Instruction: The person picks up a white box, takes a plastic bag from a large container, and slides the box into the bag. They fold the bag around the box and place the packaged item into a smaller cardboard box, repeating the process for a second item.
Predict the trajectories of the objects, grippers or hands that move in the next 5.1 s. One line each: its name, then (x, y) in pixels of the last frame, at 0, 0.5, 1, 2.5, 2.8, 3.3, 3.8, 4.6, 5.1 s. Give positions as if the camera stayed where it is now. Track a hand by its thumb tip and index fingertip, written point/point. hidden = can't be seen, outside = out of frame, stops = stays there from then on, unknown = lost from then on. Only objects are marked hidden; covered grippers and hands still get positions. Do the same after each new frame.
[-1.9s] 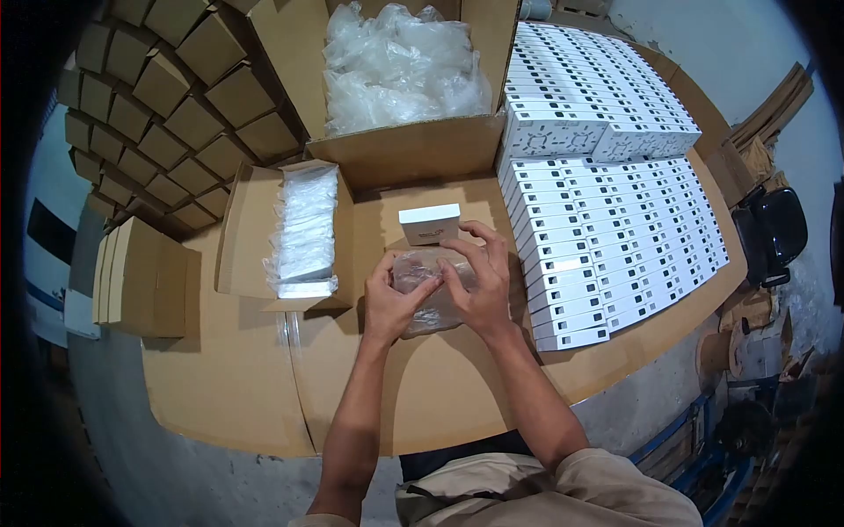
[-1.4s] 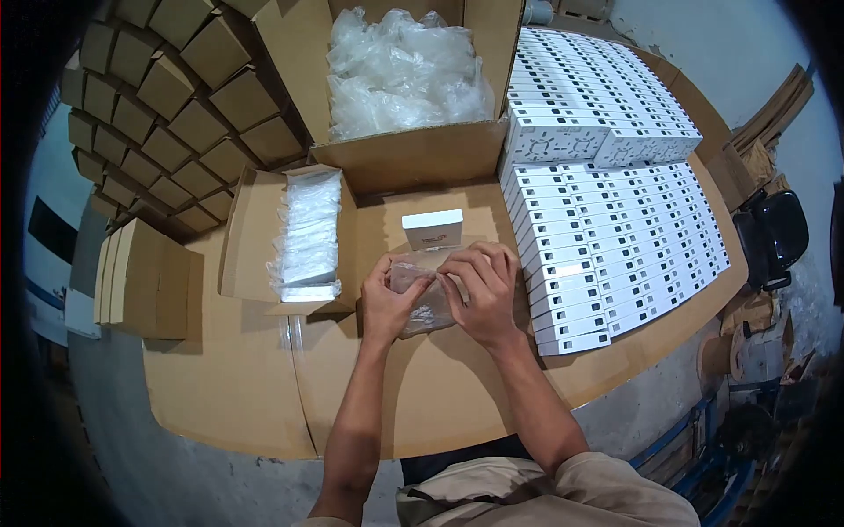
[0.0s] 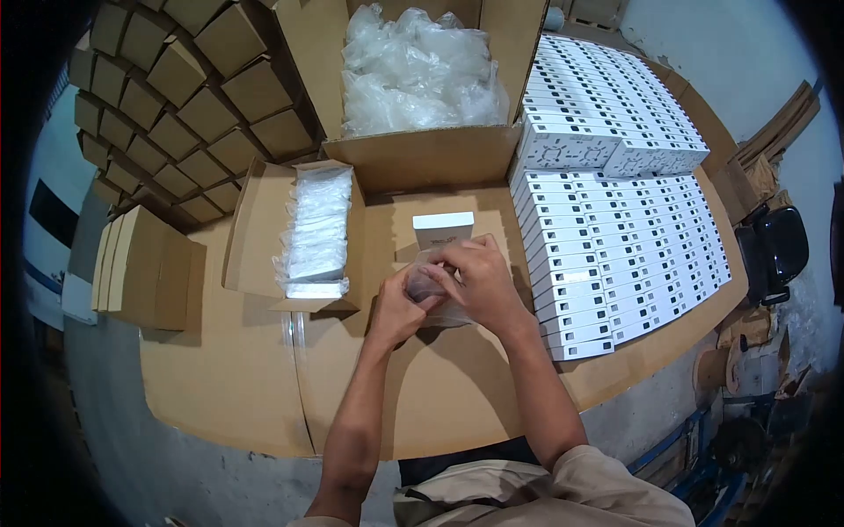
small white product box: (443, 229) (443, 228) (453, 209) (444, 248) (441, 249) (435, 243) (435, 270) stops
clear plastic bag: (433, 282) (435, 278) (436, 278) (438, 285) (434, 286) (435, 279) (434, 275) (433, 264) (434, 264)
left hand: (443, 296)/(434, 274) (439, 287)/(423, 270) (441, 288)/(423, 270) (436, 279)/(424, 265) (424, 265)/(423, 262) (396, 252)/(415, 252) (391, 249)/(414, 251) (383, 249)/(407, 237) (422, 261)/(420, 257)
right hand: (433, 270)/(437, 261) (476, 234)/(467, 212) (475, 228)/(488, 209) (477, 235)/(483, 229) (470, 239)/(474, 227) (447, 266)/(461, 215) (453, 259)/(456, 240) (454, 254)/(465, 212) (453, 255)/(451, 251)

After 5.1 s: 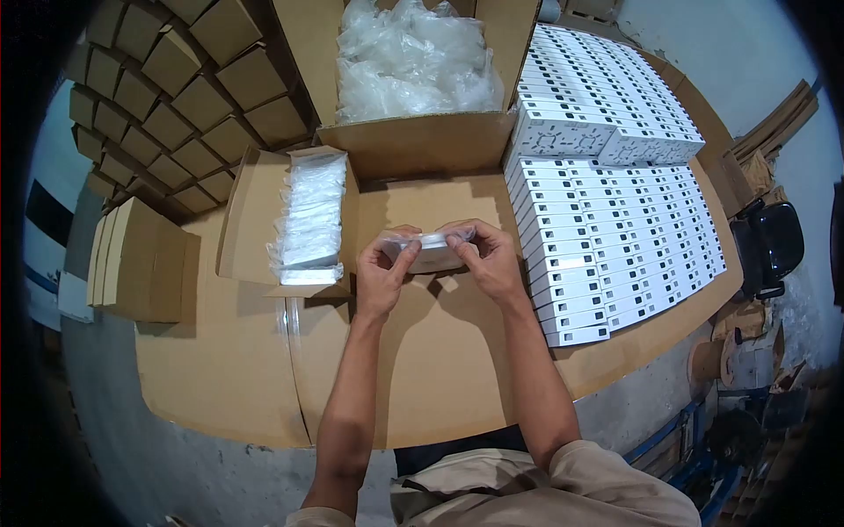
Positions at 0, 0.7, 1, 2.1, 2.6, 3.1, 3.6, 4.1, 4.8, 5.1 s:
small white product box: (430, 252) (434, 252) (432, 250) (441, 246) (434, 248) (438, 235) (346, 226) (304, 248) (298, 258) (295, 260)
clear plastic bag: (429, 249) (431, 248) (428, 246) (438, 243) (433, 246) (432, 233) (343, 222) (298, 245) (293, 258) (292, 258)
left hand: (417, 247)/(414, 242) (407, 232)/(397, 246) (405, 230)/(397, 244) (429, 259)/(433, 243) (423, 254)/(416, 236) (425, 289)/(381, 245) (412, 391)/(389, 352) (407, 388)/(385, 351) (404, 386)/(384, 350) unknown
right hand: (448, 240)/(445, 236) (453, 233)/(461, 224) (454, 250)/(448, 233) (443, 253)/(447, 235) (452, 253)/(447, 222) (462, 236)/(464, 215) (386, 250)/(385, 222) (354, 257)/(324, 234) (339, 278)/(298, 256) (351, 294)/(296, 260)

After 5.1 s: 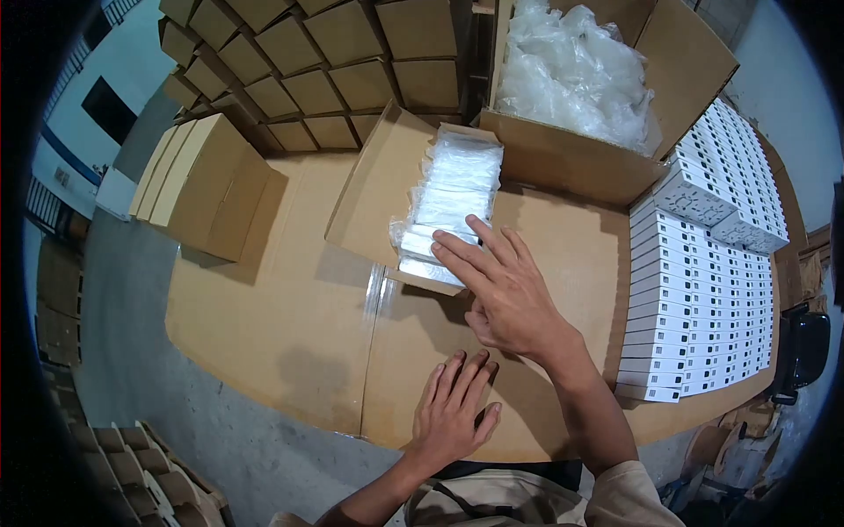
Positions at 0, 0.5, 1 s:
right hand: (483, 303)/(437, 250) (489, 297)/(440, 252) (559, 365)/(574, 293)

